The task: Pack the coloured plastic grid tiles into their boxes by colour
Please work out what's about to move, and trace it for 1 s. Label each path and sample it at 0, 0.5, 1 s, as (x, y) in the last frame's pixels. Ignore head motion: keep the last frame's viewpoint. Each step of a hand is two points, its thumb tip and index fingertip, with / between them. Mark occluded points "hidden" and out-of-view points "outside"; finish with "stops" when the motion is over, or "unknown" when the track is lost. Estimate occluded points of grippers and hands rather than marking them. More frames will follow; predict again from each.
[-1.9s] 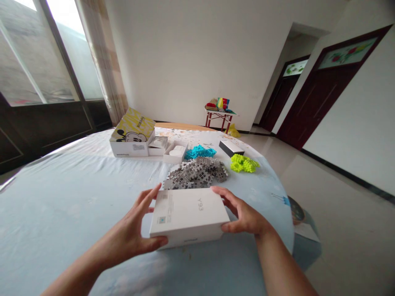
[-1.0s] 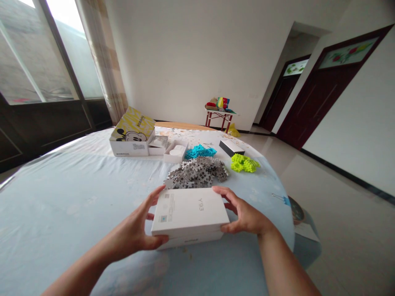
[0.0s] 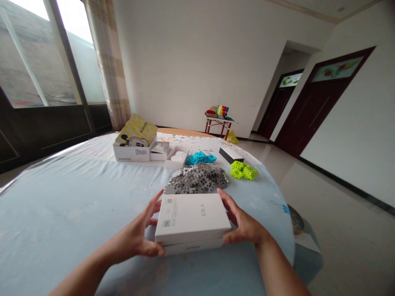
left hand: (164, 251)/(164, 193) (161, 258)/(171, 200) (165, 257)/(172, 202)

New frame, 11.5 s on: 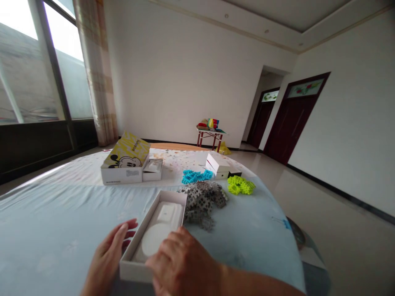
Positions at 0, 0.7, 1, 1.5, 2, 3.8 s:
open white box with moulded insert: (157, 234) (156, 257) (159, 256) (150, 253) (141, 178) (156, 181)
white and yellow cardboard shoebox: (123, 173) (123, 173) (123, 173) (123, 173) (117, 174) (111, 252)
yellow Mickey Mouse box lid: (127, 152) (127, 152) (127, 152) (127, 152) (122, 152) (116, 178)
left hand: (129, 225)/(135, 224) (134, 228)/(142, 231) (144, 235)/(150, 236) (119, 216)/(131, 220) (128, 176)/(131, 167) (72, 196)/(72, 190)
right hand: (152, 281)/(154, 268) (172, 250)/(160, 244) (179, 242)/(173, 231) (156, 285)/(160, 289) (156, 182)/(155, 190) (89, 223)/(101, 212)

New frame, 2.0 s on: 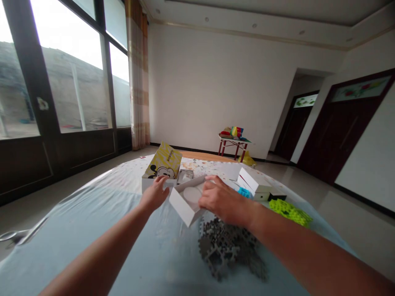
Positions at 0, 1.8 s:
open white box with moulded insert: (191, 199) (207, 205)
white and yellow cardboard shoebox: (157, 184) (165, 290)
yellow Mickey Mouse box lid: (164, 163) (172, 201)
left hand: (168, 187)/(170, 178) (128, 210)/(126, 201)
right hand: (205, 204)/(204, 214) (147, 251)/(155, 235)

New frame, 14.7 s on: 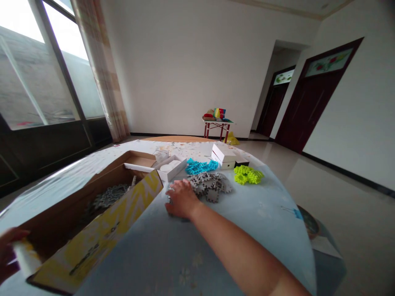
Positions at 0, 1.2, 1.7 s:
pile of grey grid tiles: (204, 187) (211, 198) (209, 199)
right hand: (165, 205)/(166, 195) (198, 209)/(200, 184) (203, 204)/(201, 191)

